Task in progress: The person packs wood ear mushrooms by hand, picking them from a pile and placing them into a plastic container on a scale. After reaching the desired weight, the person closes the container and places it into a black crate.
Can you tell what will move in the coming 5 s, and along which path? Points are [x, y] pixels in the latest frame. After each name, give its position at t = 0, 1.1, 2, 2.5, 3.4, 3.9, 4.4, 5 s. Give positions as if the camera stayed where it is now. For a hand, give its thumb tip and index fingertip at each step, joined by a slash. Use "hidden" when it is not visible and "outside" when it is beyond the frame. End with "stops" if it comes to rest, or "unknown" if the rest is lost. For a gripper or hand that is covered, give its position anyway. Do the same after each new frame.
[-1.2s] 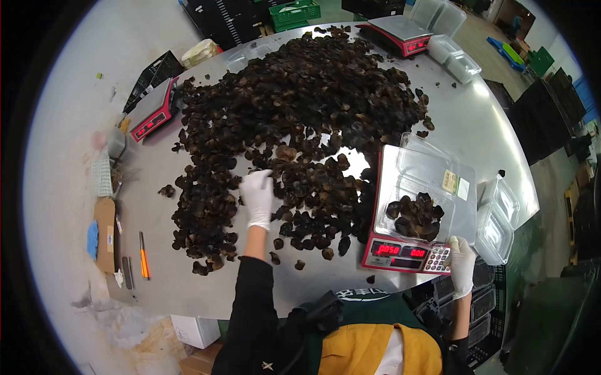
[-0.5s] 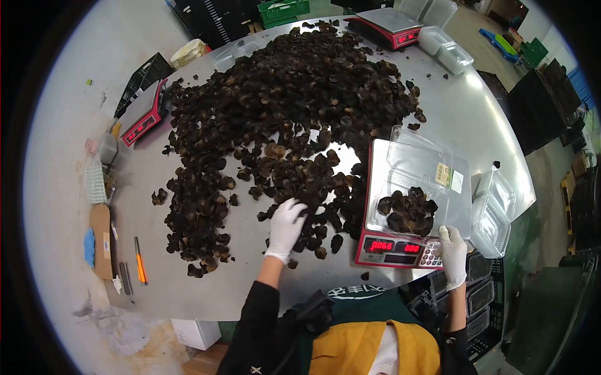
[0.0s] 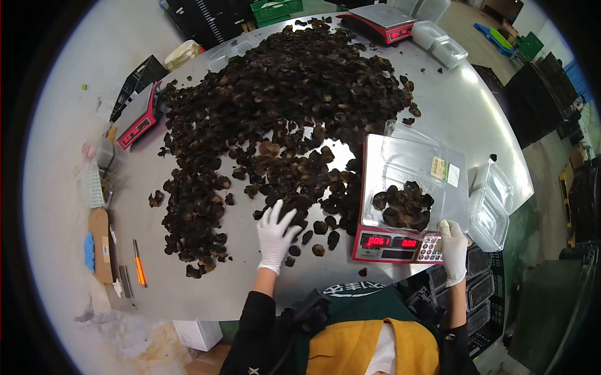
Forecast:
clear plastic clamshell container: [407, 180] [406, 180] [403, 177] [395, 177] stops
handful of wood ear mushrooms: [291, 210] [398, 195] hidden hidden hidden hidden hidden hidden
handful of wood ear mushrooms: hidden hidden [299, 189] [390, 188] [395, 190] hidden hidden hidden
left hand: [297, 229]/[293, 211] [371, 184]/[375, 172] [307, 208]/[308, 196] [391, 202]/[405, 190] [376, 219]/[375, 214] [243, 238]/[233, 221] [285, 233]/[282, 233] [352, 159]/[344, 152]
right hand: [442, 222]/[439, 223] [435, 220]/[431, 219] [430, 218]/[429, 214] [428, 215]/[425, 211] [430, 215]/[429, 212] [447, 216]/[443, 215] [444, 222]/[441, 219] [436, 223]/[434, 219]

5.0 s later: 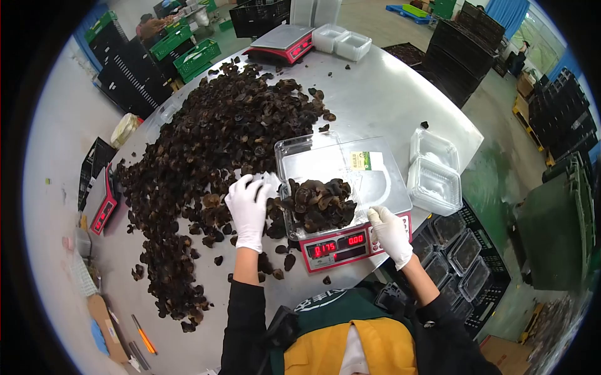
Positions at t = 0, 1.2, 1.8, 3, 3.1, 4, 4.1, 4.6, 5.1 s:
left hand: [267, 187]/[260, 183] [342, 223]/[347, 220] [169, 272]/[170, 267] [318, 209]/[322, 201] [331, 216]/[336, 206] [328, 204]/[320, 198] [328, 200]/[320, 195] [171, 267]/[158, 258] [280, 168]/[272, 155]
right hand: [369, 212]/[369, 209] [370, 208]/[369, 217] [374, 204]/[371, 210] [373, 208]/[370, 215] [369, 207]/[367, 214] [366, 179]/[372, 174] [361, 179]/[366, 175] [356, 183]/[359, 171] [394, 194]/[389, 204]

